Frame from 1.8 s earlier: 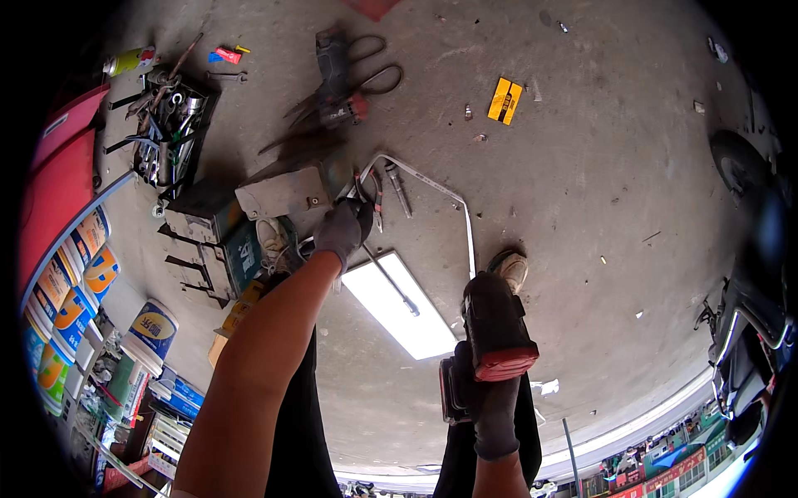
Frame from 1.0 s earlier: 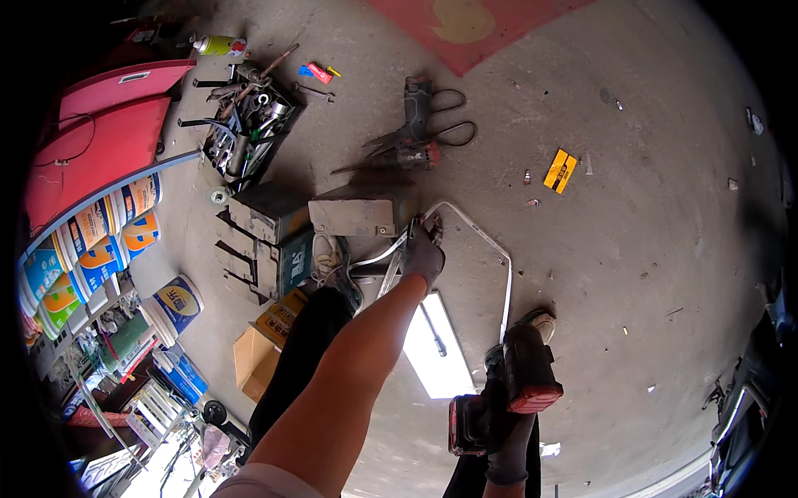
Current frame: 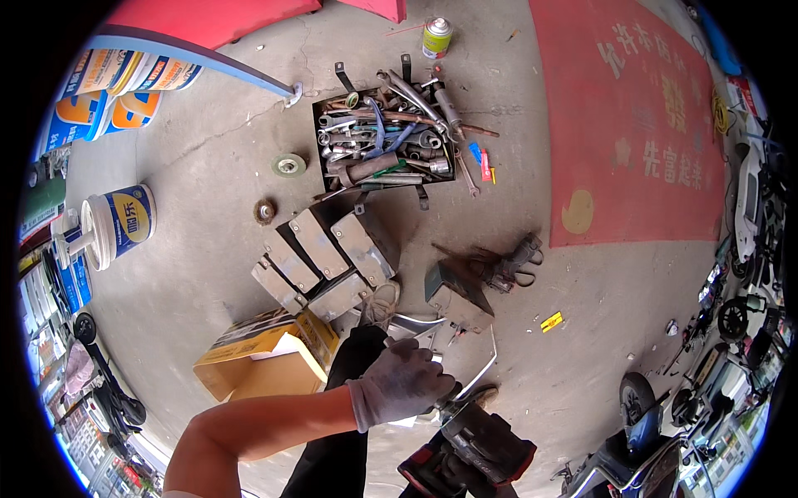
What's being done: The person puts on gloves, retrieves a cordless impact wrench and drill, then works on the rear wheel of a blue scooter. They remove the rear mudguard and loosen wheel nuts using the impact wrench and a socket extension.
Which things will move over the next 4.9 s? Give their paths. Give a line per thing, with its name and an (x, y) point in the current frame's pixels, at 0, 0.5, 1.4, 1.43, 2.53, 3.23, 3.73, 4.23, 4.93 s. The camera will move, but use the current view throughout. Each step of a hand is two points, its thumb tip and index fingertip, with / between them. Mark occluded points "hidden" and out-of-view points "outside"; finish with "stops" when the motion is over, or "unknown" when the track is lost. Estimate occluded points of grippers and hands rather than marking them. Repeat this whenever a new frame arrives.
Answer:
black and red cordless impact wrench: (484, 446) (431, 440) (499, 367) (496, 367) (496, 364) (493, 359) (500, 352) (502, 349) (502, 360)
long steel socket: (443, 401) (371, 398) (479, 326) (476, 326) (476, 328) (473, 322) (475, 320) (475, 319) (478, 325)
thick rusty metal pipe tool: (368, 168) (368, 168) (368, 168) (368, 168) (368, 168) (368, 168) (357, 139) (367, 150) (393, 162)
blue-handled pliers: (385, 134) (385, 134) (385, 134) (385, 134) (400, 148) (414, 156) stops
left hand: (435, 391)/(444, 388) (360, 398)/(358, 388) (426, 397)/(426, 379) (417, 388)/(417, 371) (387, 156)/(384, 110) (374, 177)/(373, 126) (344, 142)/(342, 117) (351, 165)/(346, 160) (386, 140)/(383, 120)
right hand: (461, 472)/(451, 444) (424, 431)/(410, 415) (497, 371)/(487, 363) (498, 370)/(490, 362) (486, 375)/(491, 370) (496, 360)/(490, 361) (506, 352)/(498, 351) (509, 351)/(501, 351) (510, 363)/(501, 358)

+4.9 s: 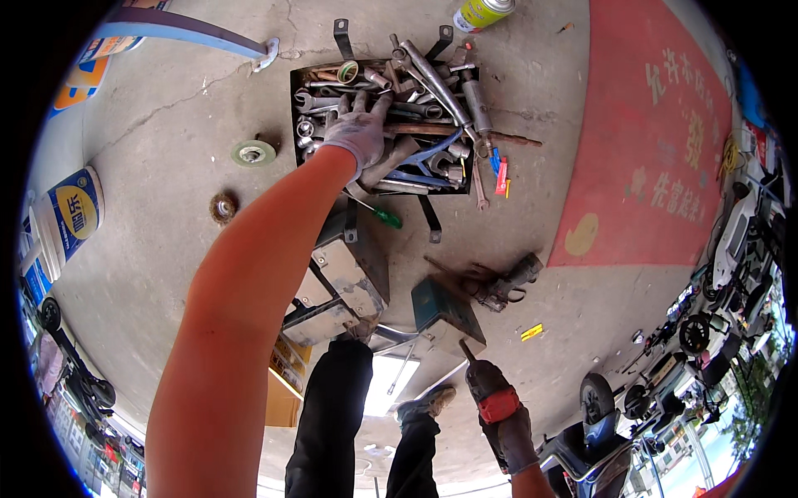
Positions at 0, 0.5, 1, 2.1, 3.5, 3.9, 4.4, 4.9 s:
black and red cordless impact wrench: (491, 392) (486, 388) (473, 384) (447, 447) (437, 487) (428, 493) stops
long steel socket: (468, 351) (464, 349) (461, 347) (450, 423) (433, 476) (424, 481) stops
long dark socket tube: hidden hidden (436, 282) (380, 426) (256, 197) (307, 132) (284, 150) (256, 178)
left hand: (384, 134)/(382, 103) (438, 98)/(447, 82) (434, 294)/(434, 288) (396, 401)/(402, 408) (269, 164)/(271, 160) (312, 148)/(317, 123) (297, 150)/(312, 127) (292, 157)/(289, 149)
right hand: (500, 397)/(491, 389) (485, 398)/(483, 391) (466, 400)/(475, 393) (440, 459)/(448, 452) outside outside outside outside

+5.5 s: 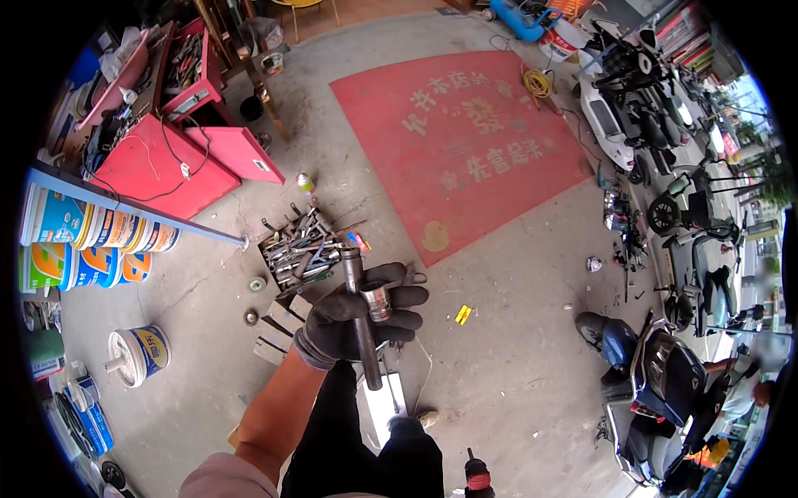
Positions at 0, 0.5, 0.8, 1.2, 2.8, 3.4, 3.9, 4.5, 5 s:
black and red cordless impact wrench: (476, 476) (508, 488) outside outside outside (561, 492) stops
long steel socket: (470, 454) (479, 490) outside hidden outside (573, 484) stops
long dark socket tube: (362, 320) (587, 424) (610, 439) (624, 447) outside (561, 485) stops
short steel socket: (378, 303) hidden hidden hidden outside (574, 493) (564, 484) stops
left hand: (356, 312)/(404, 270) (585, 422)/(584, 415) (518, 415)/(517, 412) (615, 449)/(617, 448) outside/(583, 497) (563, 478)/(564, 474) (557, 489)/(555, 486) (477, 482)/(482, 483) (430, 486)/(432, 487)
right hand: (463, 484)/(469, 484) (495, 497)/(494, 492) outside outside outside outside/(558, 496) outside (597, 472)/(595, 473) (570, 427)/(568, 428)

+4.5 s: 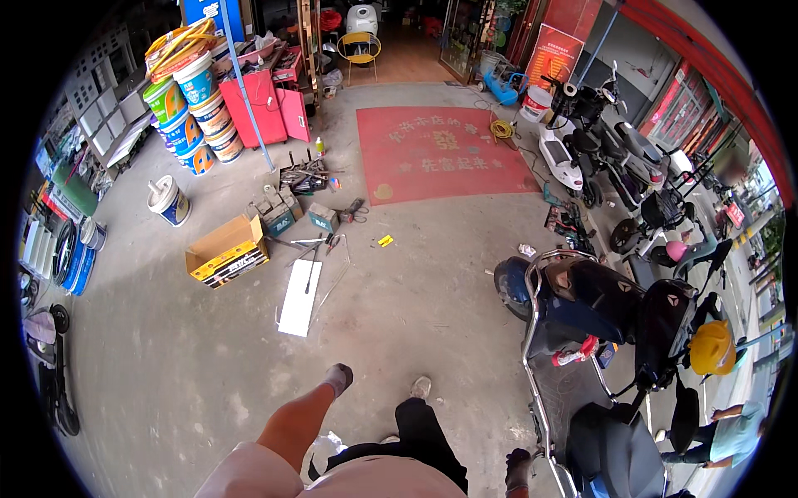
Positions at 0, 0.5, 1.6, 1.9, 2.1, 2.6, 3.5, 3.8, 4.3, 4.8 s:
cordless drill with long screwdriver bit: (345, 217) (345, 217) (372, 227) (412, 271) (413, 346) outside outside outside outside outside
left hand: (343, 366)/(348, 370) (299, 338)/(300, 338) (370, 224)/(373, 233) (397, 287)/(407, 284) (397, 353)/(417, 357) (490, 472)/(493, 471) outside outside stops
right hand: (511, 451)/(507, 452) (457, 324)/(455, 327) (305, 355)/(301, 362) (379, 292)/(372, 294) (405, 361)/(412, 348) outside outside outside (527, 497)/(530, 496) outside

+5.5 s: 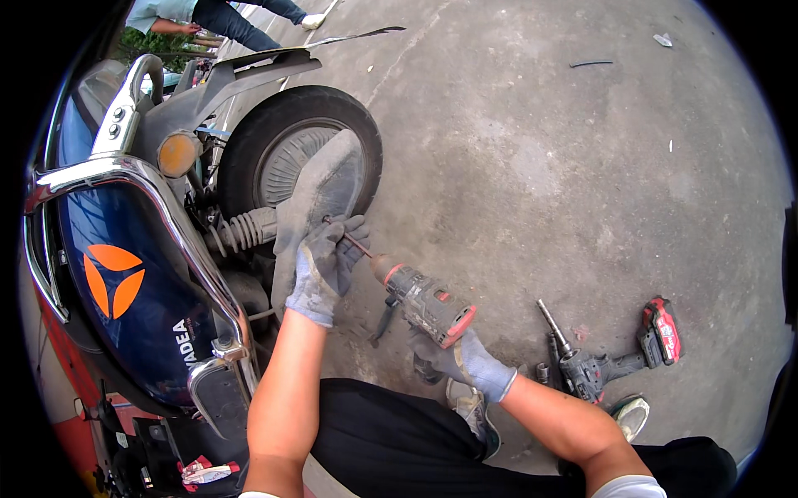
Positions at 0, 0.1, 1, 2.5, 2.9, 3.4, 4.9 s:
cordless drill with long screwdriver bit: (428, 304) (426, 306) (425, 311) (422, 303) (393, 271) (394, 270) (496, 275)
small silver screw: hidden hidden hidden (329, 218) (329, 218) (328, 216) (360, 216)
left hand: (339, 223)/(349, 216) (337, 222)/(348, 215) (338, 224)/(343, 218) (338, 230)/(347, 230) (472, 321)/(464, 304) (477, 320)/(472, 303) (365, 258)/(374, 241)
right hand: (415, 343)/(413, 325) (417, 343)/(414, 326) (404, 352)/(400, 335) (402, 349)/(396, 327) (402, 372)/(398, 338) (406, 371)/(402, 337) (482, 322)/(473, 290)

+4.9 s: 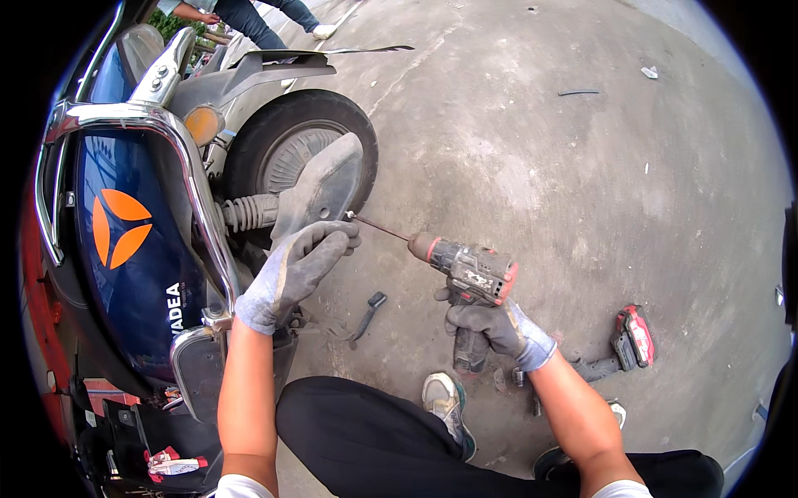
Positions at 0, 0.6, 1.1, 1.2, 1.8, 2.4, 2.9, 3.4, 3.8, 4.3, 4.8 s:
black and red cordless impact wrench: (589, 370) (589, 370) (589, 370) (589, 370) (549, 393) (429, 238) (412, 267) (413, 260) (410, 268) (536, 295) (495, 296)
long steel socket: (527, 328) (527, 328) (527, 328) (527, 328) (508, 325) (365, 205) (360, 218) (354, 218) (351, 221) (462, 251) (435, 265)
cordless drill with long screwdriver bit: (473, 269) (566, 251) (558, 251) stops
dusty gray plastic swingarm cover: (317, 199) (318, 224) (306, 203) (286, 201) (261, 211) stops
small silver screw: (350, 215) (465, 258) (455, 256) stops
short hex bolt: hidden hidden hidden hidden (306, 217) (306, 217) (306, 217) (317, 211) (319, 209) (412, 221) (412, 221)
left hand: (356, 246)/(364, 235) (333, 246)/(340, 227) (314, 234)/(326, 210) (302, 229)/(319, 203) (445, 333)/(459, 339) (341, 219)/(351, 205) (330, 221)/(345, 206) (320, 216)/(333, 201) (320, 209)/(330, 197) (352, 237)/(361, 219) (399, 241)/(414, 243)
right hand: (459, 315)/(451, 288) (595, 282)/(603, 287) (601, 393)/(598, 367) (602, 389)/(598, 362) (579, 401)/(567, 361) (393, 265)/(393, 270) (380, 299)/(379, 278) (386, 295)/(381, 278) (381, 304)/(379, 281) (492, 324)/(486, 311) (470, 328)/(465, 317)

